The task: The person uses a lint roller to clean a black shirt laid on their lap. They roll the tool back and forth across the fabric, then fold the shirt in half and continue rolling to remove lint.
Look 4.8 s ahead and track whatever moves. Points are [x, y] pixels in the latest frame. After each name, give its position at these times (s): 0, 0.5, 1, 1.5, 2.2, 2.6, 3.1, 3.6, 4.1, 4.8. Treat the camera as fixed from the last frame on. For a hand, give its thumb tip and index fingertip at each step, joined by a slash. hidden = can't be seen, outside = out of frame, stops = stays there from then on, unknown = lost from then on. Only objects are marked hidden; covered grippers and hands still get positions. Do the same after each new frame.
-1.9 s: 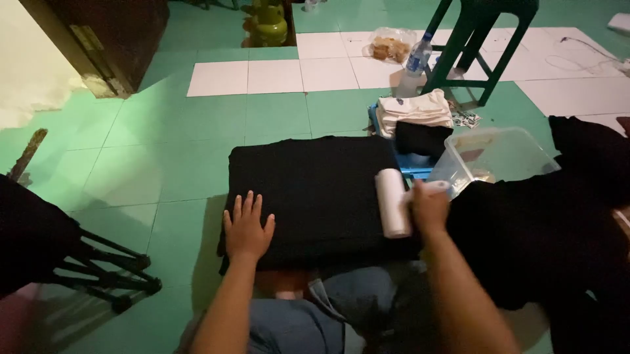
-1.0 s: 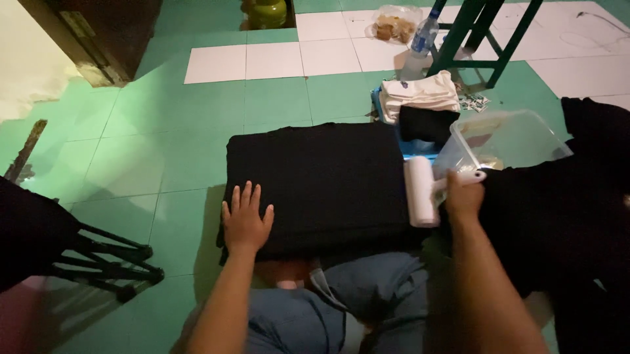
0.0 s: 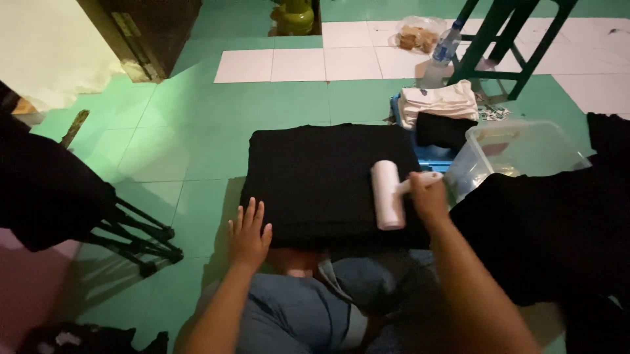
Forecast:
white lint roller: [390, 195] [411, 165] [314, 200] [359, 196] [315, 200] [239, 210] [317, 186] [250, 195] [316, 161] [319, 177]
left hand: [269, 226]/[261, 203] [276, 221]/[264, 204] [334, 224]/[330, 219] [343, 215]/[339, 204] [299, 202]/[298, 194] [224, 213]/[219, 207] [305, 189]/[300, 183] [233, 199]/[229, 193] [302, 167]/[299, 160] [303, 179]/[300, 173]
right hand: [412, 174]/[412, 181] [441, 172]/[432, 182] [320, 261]/[326, 232] [404, 221]/[413, 198] [405, 221]/[414, 198] stops

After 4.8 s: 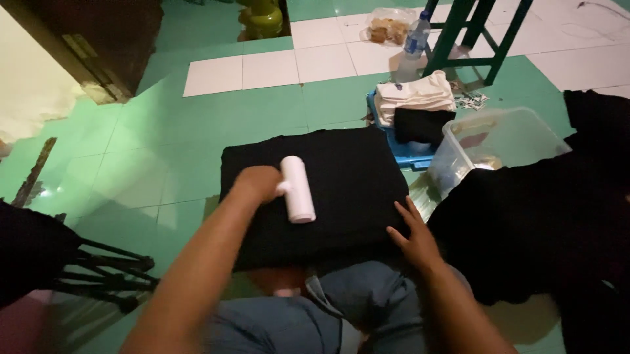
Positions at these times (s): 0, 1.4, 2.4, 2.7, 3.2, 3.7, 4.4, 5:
white lint roller: [295, 189] [214, 177] [248, 198] [188, 209] [275, 179] [232, 197] [271, 190] [222, 180]
left hand: [278, 193]/[275, 186] [191, 178]/[192, 176] [227, 202]/[228, 199] [161, 215]/[163, 215] [260, 181]/[256, 174] [211, 201]/[210, 199] [254, 192]/[253, 183] [192, 186]/[194, 186]
right hand: [389, 230]/[395, 202] [389, 226]/[394, 200] [390, 228]/[394, 203] [390, 227]/[395, 201] [389, 227]/[394, 202] [389, 226]/[394, 201] [397, 220]/[395, 201] [397, 222]/[395, 200]

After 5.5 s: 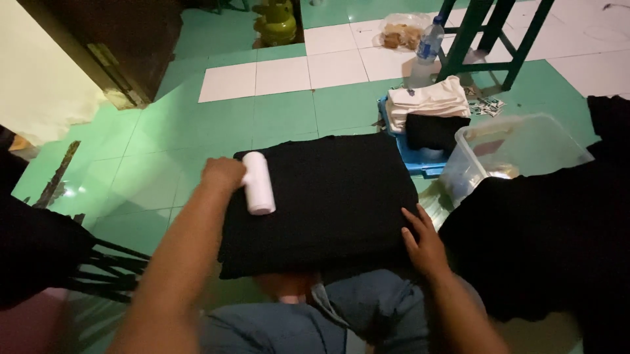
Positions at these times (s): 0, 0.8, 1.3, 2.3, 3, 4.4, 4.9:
white lint roller: [256, 183] [270, 198] [329, 216] [353, 149] [366, 159] [322, 147] [324, 173]
left hand: [235, 177]/[236, 179] [272, 217]/[276, 222] [340, 252]/[340, 244] [270, 230]/[261, 208] [269, 230]/[262, 209] [263, 234]/[256, 213] [264, 234]/[255, 212]
right hand: [406, 228]/[403, 208] [393, 241]/[397, 219] [346, 266]/[339, 263] [349, 160]/[367, 140] [366, 167]/[371, 160] [319, 152]/[329, 142] [318, 181]/[331, 171]

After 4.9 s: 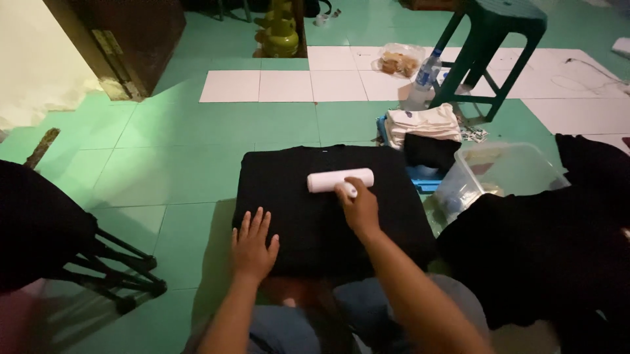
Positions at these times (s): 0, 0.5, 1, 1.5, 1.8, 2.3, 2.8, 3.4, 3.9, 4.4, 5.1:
white lint roller: [341, 181] [350, 232] [339, 226] [311, 157] [308, 177] [318, 238] [299, 210] [273, 175] [281, 248] [325, 217] [412, 211]
left hand: [276, 237]/[268, 215] [275, 236]/[266, 213] [243, 241]/[233, 230] [243, 238]/[233, 240] [243, 238]/[232, 238] [232, 242]/[232, 243] [225, 244]/[231, 247] [228, 242]/[229, 243] [226, 245]/[227, 244] [225, 246]/[230, 248] [230, 247]/[230, 246]
right hand: [336, 187]/[347, 179] [347, 251]/[355, 236] [349, 235]/[351, 227] [307, 159]/[314, 154] [300, 183]/[311, 176] [316, 262]/[324, 242] [306, 216]/[311, 207] [263, 183]/[275, 179] [281, 269]/[284, 261] [349, 205]/[347, 202] [449, 199]/[443, 197]

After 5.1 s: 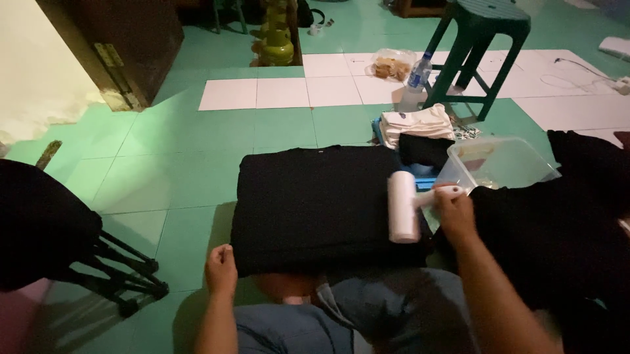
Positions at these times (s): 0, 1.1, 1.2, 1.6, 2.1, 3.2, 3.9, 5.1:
white lint roller: [405, 206] [422, 207] [398, 194] [400, 204] [370, 193] [346, 200] [420, 215] [386, 213]
left hand: [228, 248]/[228, 247] [257, 239]/[243, 225] [262, 225]/[245, 216] [281, 227]/[270, 207] [279, 229]/[268, 209] [282, 230]/[268, 208] stops
right hand: [439, 193]/[433, 192] [451, 187]/[450, 186] [429, 181]/[426, 179] [426, 188]/[425, 194] [409, 183]/[407, 172] [381, 182]/[376, 183] [447, 191]/[448, 195] [417, 190]/[415, 196]

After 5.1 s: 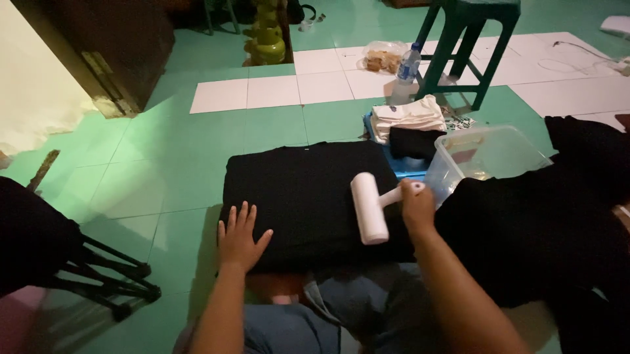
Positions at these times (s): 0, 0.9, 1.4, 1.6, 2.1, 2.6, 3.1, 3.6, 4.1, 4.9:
white lint roller: [372, 207] [350, 210] [374, 212] [393, 208] [371, 210] [393, 195] [329, 207] [390, 206] [384, 202] [415, 208]
right hand: [401, 183]/[400, 189] [382, 183]/[380, 191] [404, 183]/[404, 196] [425, 180]/[426, 193] [401, 183]/[401, 193] [432, 169]/[429, 182] [358, 181]/[360, 188] [420, 177]/[423, 188] [422, 177]/[418, 188] [453, 184]/[452, 196]

